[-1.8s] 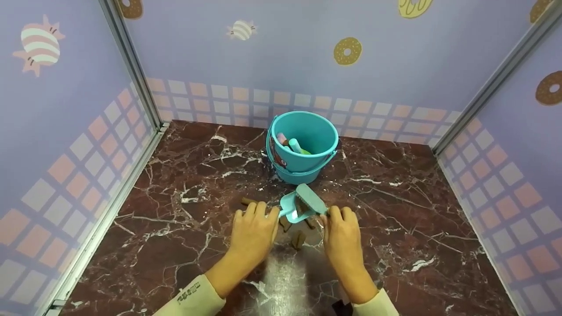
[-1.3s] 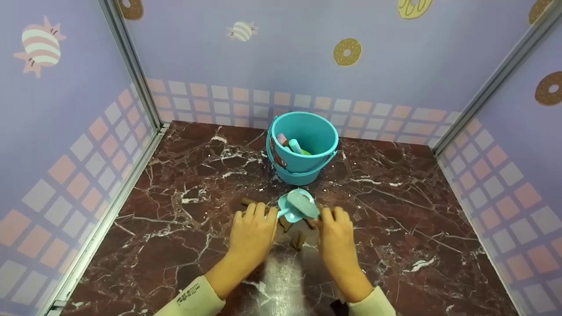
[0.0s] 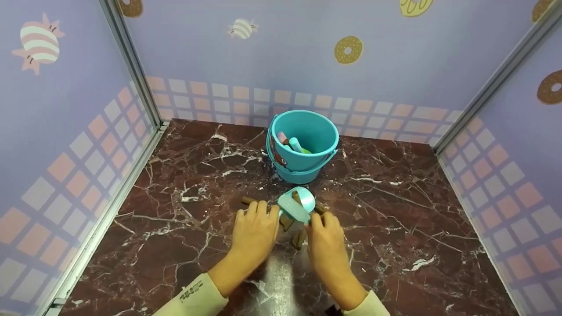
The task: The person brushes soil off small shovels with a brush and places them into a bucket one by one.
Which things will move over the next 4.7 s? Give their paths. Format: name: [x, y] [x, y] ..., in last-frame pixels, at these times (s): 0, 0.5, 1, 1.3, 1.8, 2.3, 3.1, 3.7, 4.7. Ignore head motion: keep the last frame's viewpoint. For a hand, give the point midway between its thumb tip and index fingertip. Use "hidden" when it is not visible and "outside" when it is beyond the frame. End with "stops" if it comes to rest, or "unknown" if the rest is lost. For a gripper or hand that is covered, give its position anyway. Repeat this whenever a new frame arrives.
light blue toy shovel: [290, 207] [288, 207] [288, 211] [287, 210] [288, 211] [286, 213] [275, 222] [279, 225] [278, 226]
gray-green brush: [296, 210] [323, 195] [313, 201] [299, 205] [314, 197] [311, 202] [294, 214] [308, 202] [289, 216]
left hand: [272, 208] [270, 211] [271, 213] [270, 213] [270, 214] [267, 214] [271, 221] [275, 226] [275, 225]
right hand: [307, 218] [326, 208] [319, 212] [310, 215] [320, 210] [318, 212] [306, 219] [317, 212] [305, 220]

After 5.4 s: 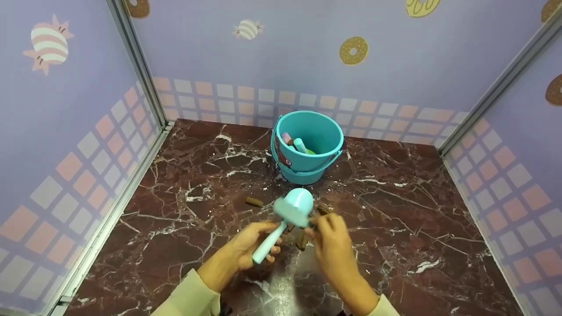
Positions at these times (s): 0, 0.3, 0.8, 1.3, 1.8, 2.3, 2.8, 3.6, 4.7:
light blue toy shovel: [283, 226] [284, 228] [284, 233] [284, 234] [286, 230] [289, 228] [285, 227] [283, 201] [308, 139]
gray-green brush: [293, 214] [310, 203] [310, 204] [294, 212] [300, 210] [318, 200] [311, 206] [326, 202] [335, 213]
left hand: [279, 224] [280, 227] [286, 227] [285, 227] [287, 227] [288, 227] [284, 225] [276, 211] [298, 138]
right hand: [307, 220] [318, 213] [317, 215] [304, 217] [311, 216] [324, 211] [319, 215] [334, 212] [344, 224]

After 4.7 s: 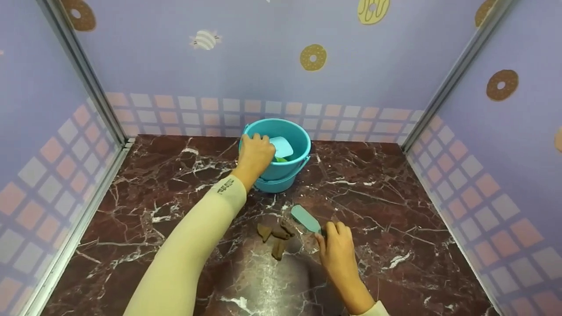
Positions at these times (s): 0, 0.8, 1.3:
light blue toy shovel: [276, 147] [268, 152] [262, 155]
gray-green brush: [307, 219] [312, 219] [332, 214]
left hand: [265, 147] [269, 149] [236, 193]
right hand: [316, 229] [322, 227] [335, 222]

